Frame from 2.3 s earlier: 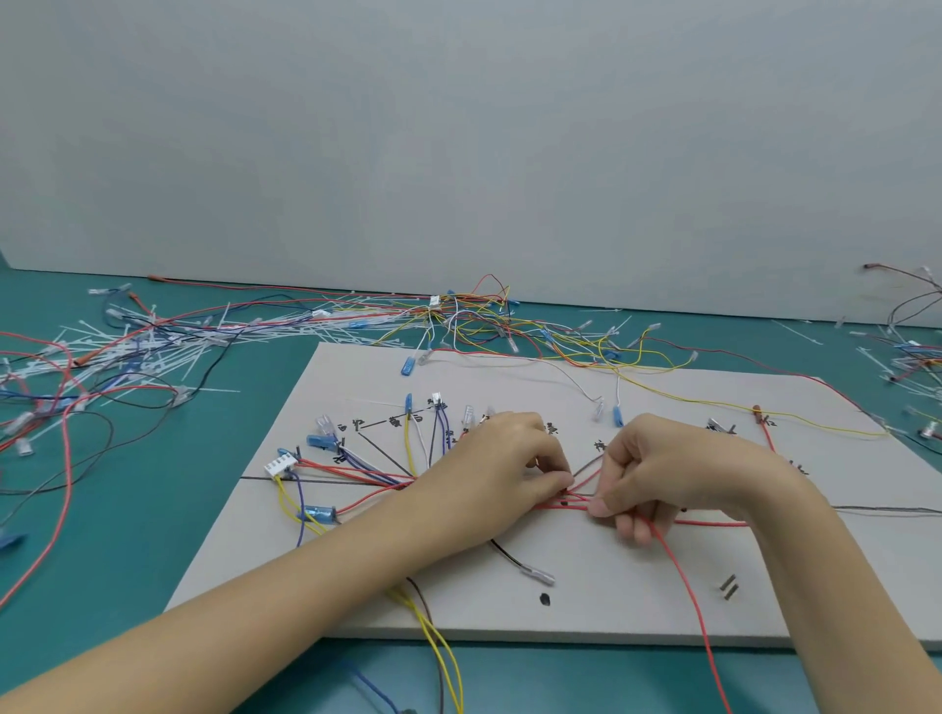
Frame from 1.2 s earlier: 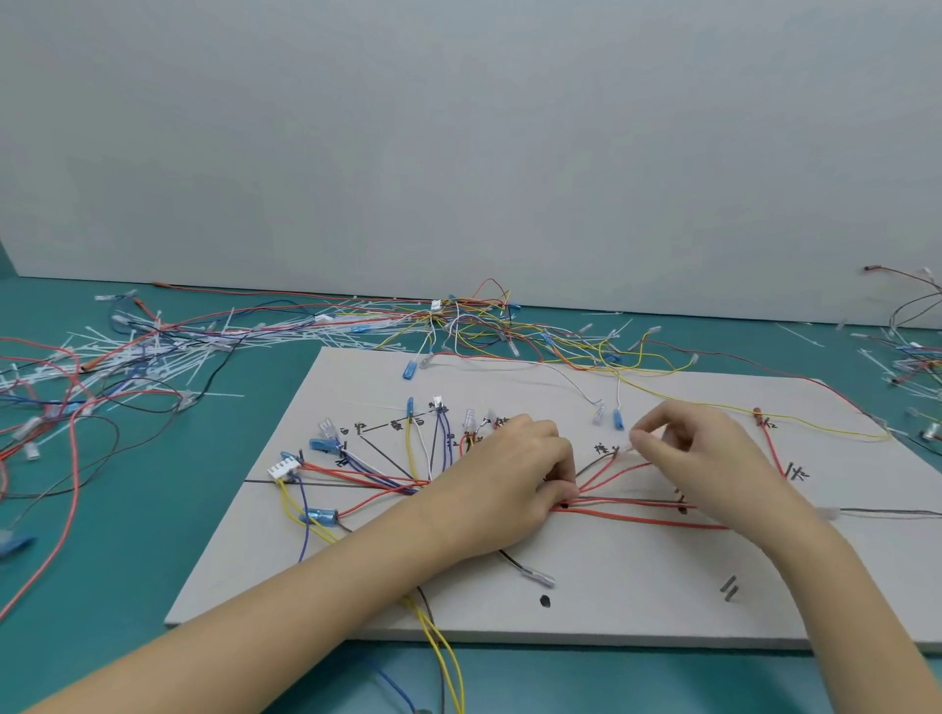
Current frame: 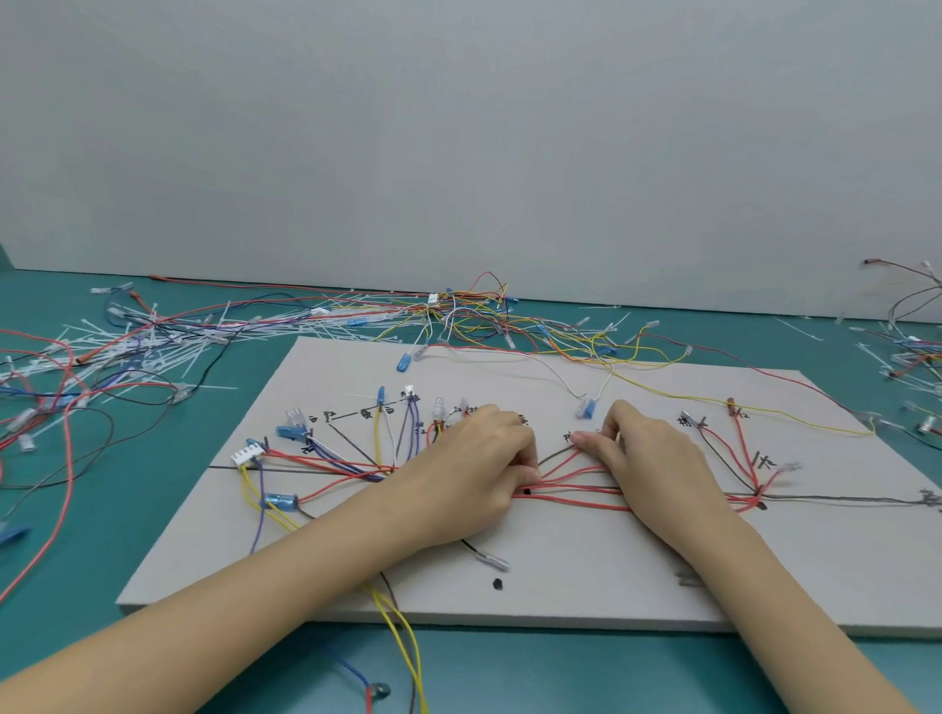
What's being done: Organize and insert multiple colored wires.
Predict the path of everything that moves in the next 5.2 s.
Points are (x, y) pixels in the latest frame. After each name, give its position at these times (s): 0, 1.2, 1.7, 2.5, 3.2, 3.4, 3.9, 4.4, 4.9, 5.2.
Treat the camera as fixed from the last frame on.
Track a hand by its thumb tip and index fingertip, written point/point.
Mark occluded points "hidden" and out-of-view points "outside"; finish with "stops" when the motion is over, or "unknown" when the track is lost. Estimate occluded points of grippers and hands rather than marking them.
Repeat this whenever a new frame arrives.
red wire with clear terminal: (552, 478) (598, 460) (616, 452) (633, 464) (653, 474) (650, 470) (591, 470) stops
left hand: (539, 461)/(531, 465) (582, 459)/(581, 464) (609, 445)/(605, 453) (615, 447)/(631, 452) (627, 463)/(662, 456) (629, 456)/(654, 449) (559, 414)/(573, 413) (529, 413)/(547, 415) (529, 419)/(546, 421) (527, 420)/(547, 423)
right hand: (572, 425)/(611, 439) (609, 402)/(643, 424) (602, 397)/(624, 421) (681, 404)/(684, 416) (695, 441)/(694, 437) (682, 428)/(688, 427) (690, 420)/(697, 442) (685, 421)/(685, 434) (688, 423)/(693, 432) (684, 420)/(697, 436)

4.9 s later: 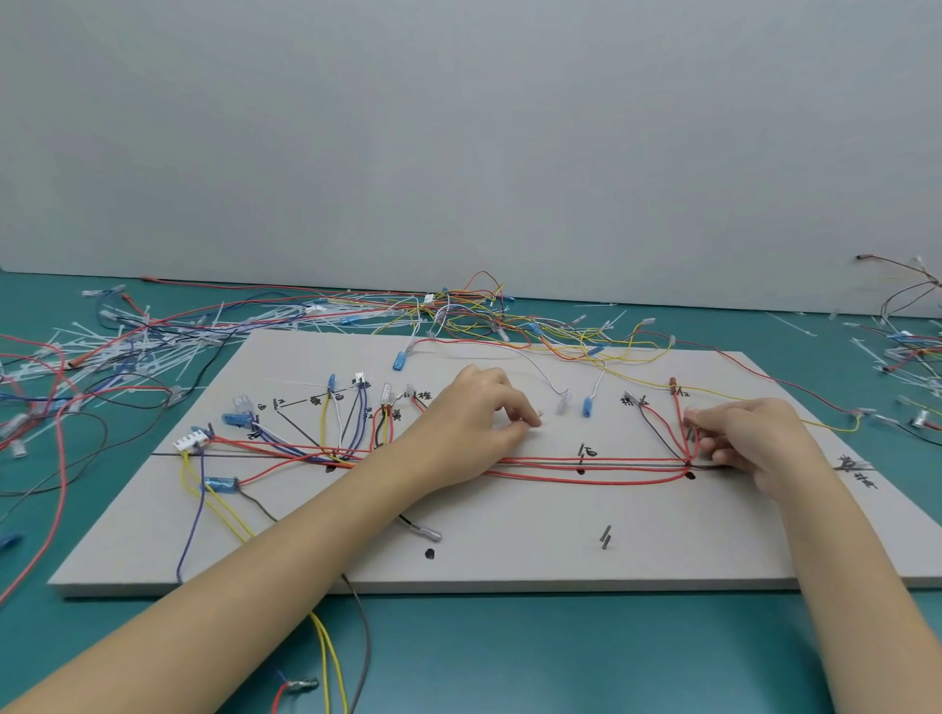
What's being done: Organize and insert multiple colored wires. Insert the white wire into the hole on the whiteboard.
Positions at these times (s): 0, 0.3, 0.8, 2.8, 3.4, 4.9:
red wire with clear terminal: (589, 467) (587, 466) (588, 466) (558, 466) stops
white wire joined to red and blue leads: (181, 562) (181, 562) (181, 562) (182, 579) (356, 537) (569, 390)
left hand: (527, 417)/(544, 420) (525, 419)/(545, 422) (526, 421)/(544, 422) (198, 482)/(228, 454) (351, 474)/(354, 460) (381, 435)/(391, 432)
right hand: (685, 420)/(691, 429) (681, 417)/(694, 432) (681, 427)/(693, 431) (668, 419)/(655, 419) (645, 381)/(633, 380) (578, 405)/(548, 396)

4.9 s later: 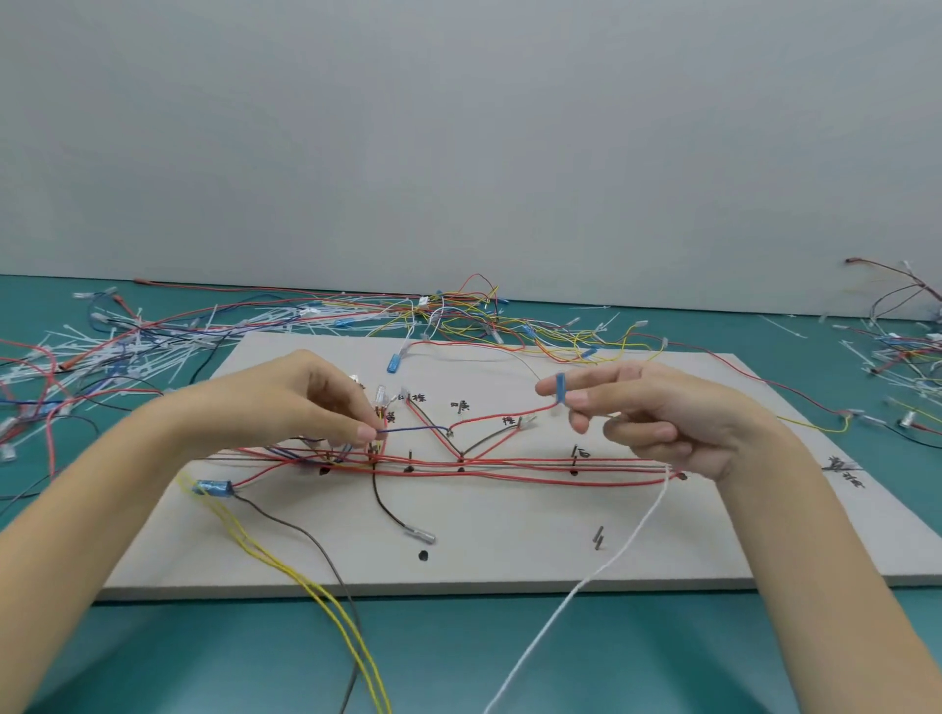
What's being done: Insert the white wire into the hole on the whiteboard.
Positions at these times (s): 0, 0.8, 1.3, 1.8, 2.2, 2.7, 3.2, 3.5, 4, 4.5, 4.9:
white wire joined to red and blue leads: (559, 392) (564, 337) (537, 375) (558, 394) (556, 434) (551, 398) (560, 409) (578, 387) (540, 413) (517, 399) (534, 375)
pair of yellow wires: (321, 593) (520, 496) (462, 588) (442, 589) (447, 599) (429, 569) (422, 576) (431, 583) (449, 605) stops
left hand: (374, 437)/(385, 435) (391, 444)/(385, 447) (462, 455)/(444, 488) (467, 446)/(416, 505) (455, 484)/(390, 513) (461, 456)/(448, 498) (457, 475)/(437, 530) (436, 463)/(433, 524) (432, 470)/(455, 480) (428, 434)/(458, 452) (450, 437)/(474, 451)
right hand: (570, 407)/(541, 398) (627, 323)/(601, 366) (604, 328)/(584, 300) (594, 329)/(570, 313) (582, 351)/(544, 337) (541, 354)/(509, 383) (564, 338)/(552, 350) (608, 346)/(617, 401) (614, 351)/(611, 335) (507, 400)/(452, 401) (515, 355)/(529, 398)

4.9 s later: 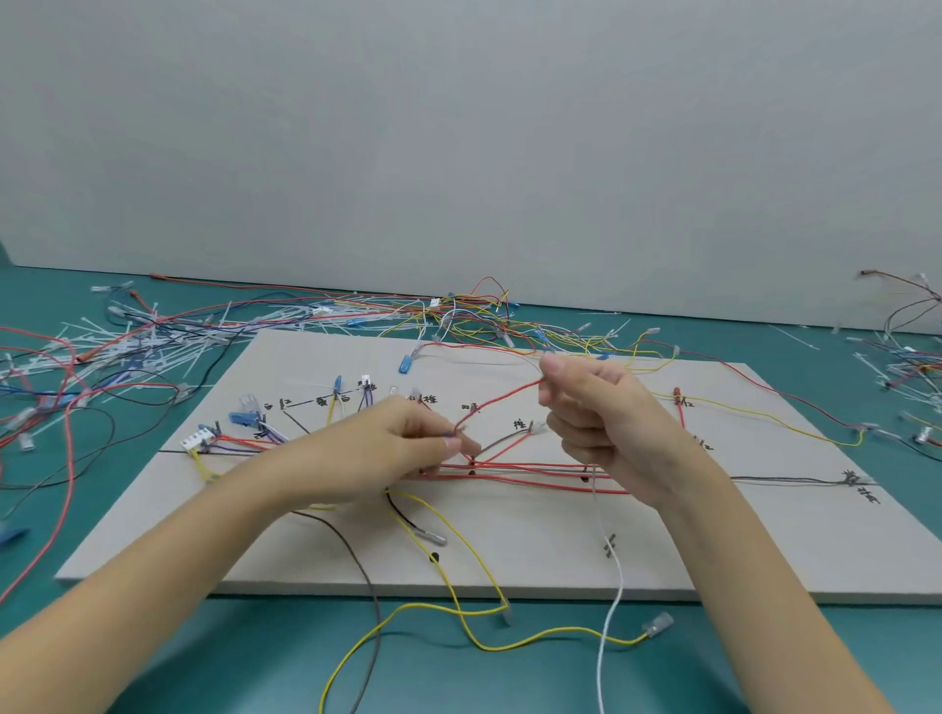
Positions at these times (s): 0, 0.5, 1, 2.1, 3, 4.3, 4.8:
white wire joined to red and blue leads: (549, 380) (561, 417) (564, 412) (561, 417) (560, 420) (556, 426) (550, 429)
left hand: (463, 440)/(486, 455) (291, 445)/(298, 427) (316, 466)/(317, 448) (333, 453)/(335, 452) (340, 457)/(340, 447) (356, 477)/(351, 456) (344, 462)/(349, 441)
right hand: (532, 360)/(545, 404) (551, 410)/(557, 442) (537, 408)/(558, 434) (535, 417)/(551, 439) (533, 420)/(551, 443) (531, 432)/(552, 442) (541, 430)/(536, 425)

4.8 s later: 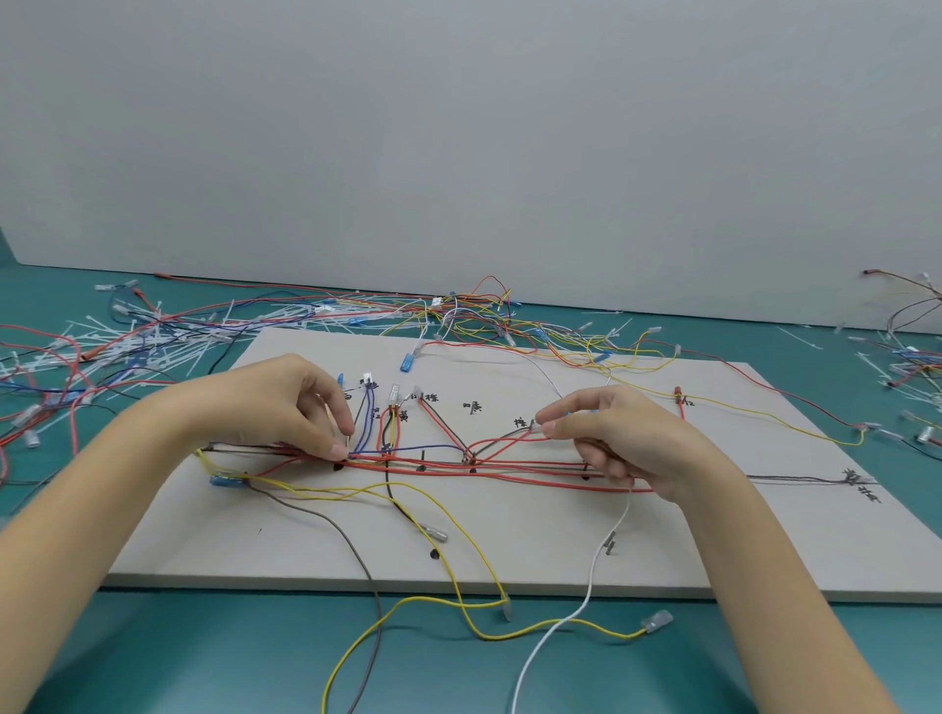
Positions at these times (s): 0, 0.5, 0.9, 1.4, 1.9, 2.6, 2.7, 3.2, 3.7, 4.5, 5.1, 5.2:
white wire joined to red and blue leads: (551, 427) (568, 416) (562, 398) (548, 391) (525, 361) (486, 343) (484, 343) (482, 340) (449, 336) (430, 366) (423, 373) (425, 373)
left hand: (346, 459)/(351, 439) (349, 468)/(345, 451) (345, 441)/(348, 443) (342, 455)/(354, 443) (340, 453)/(349, 451) (394, 414)/(386, 412) (401, 408)/(393, 402) (415, 386)/(422, 374) (390, 377)/(404, 374) (389, 382)/(387, 371) (376, 374)/(382, 368) (377, 373)/(382, 365)
right hand: (542, 428)/(536, 423) (540, 406)/(517, 407) (544, 384)/(526, 384) (539, 379)/(522, 379) (532, 346)/(507, 343) (491, 330)/(473, 328) (491, 330)/(472, 328) (485, 328)/(467, 324) (456, 357)/(445, 341) (445, 384)/(435, 374) (443, 386)/(434, 385) (445, 386)/(435, 384)

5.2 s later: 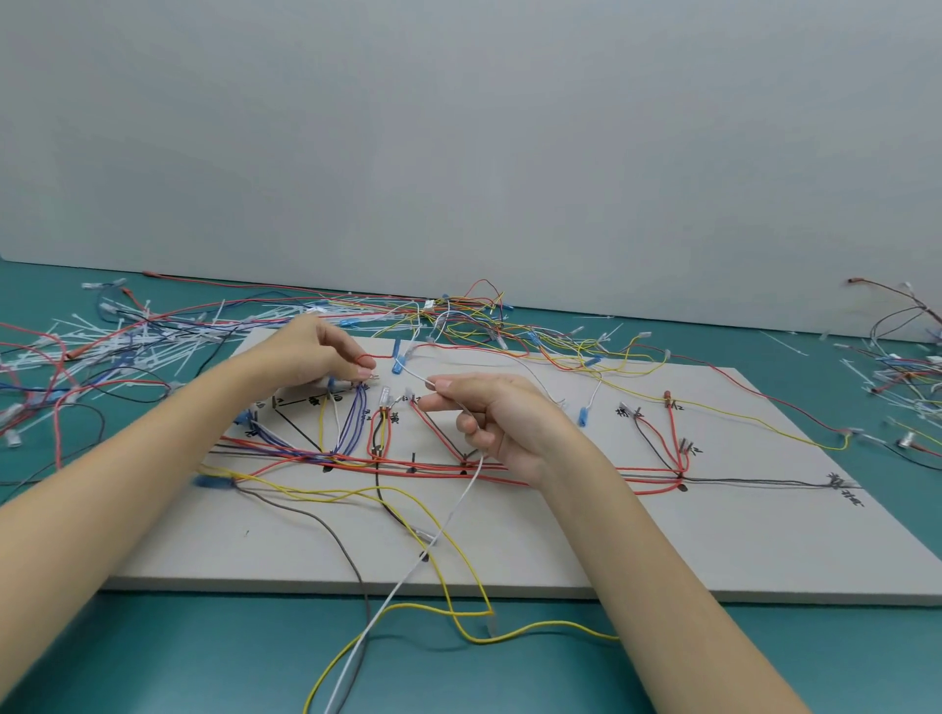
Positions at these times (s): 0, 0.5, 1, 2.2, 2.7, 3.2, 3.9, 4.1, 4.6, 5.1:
white wire joined to red and blue leads: (417, 375) (407, 378) (395, 397) (328, 437) (330, 430) (319, 454) (400, 424) (410, 446) (409, 477) (416, 473)
left hand: (368, 375)/(373, 367) (358, 377)/(368, 373) (346, 374)/(365, 379) (292, 371)/(361, 381) (280, 386)/(323, 390) (263, 398)/(280, 398) (241, 400)/(273, 424) (243, 397)/(281, 422) (328, 435)/(305, 432) (343, 430)/(318, 438)
right hand: (437, 388)/(427, 386) (436, 391)/(424, 387) (418, 407)/(402, 405) (325, 453)/(299, 426) (339, 435)/(284, 478) (328, 451)/(296, 487) (415, 418)/(390, 429) (448, 440)/(434, 449) (468, 494)/(473, 498) (485, 492)/(493, 499)

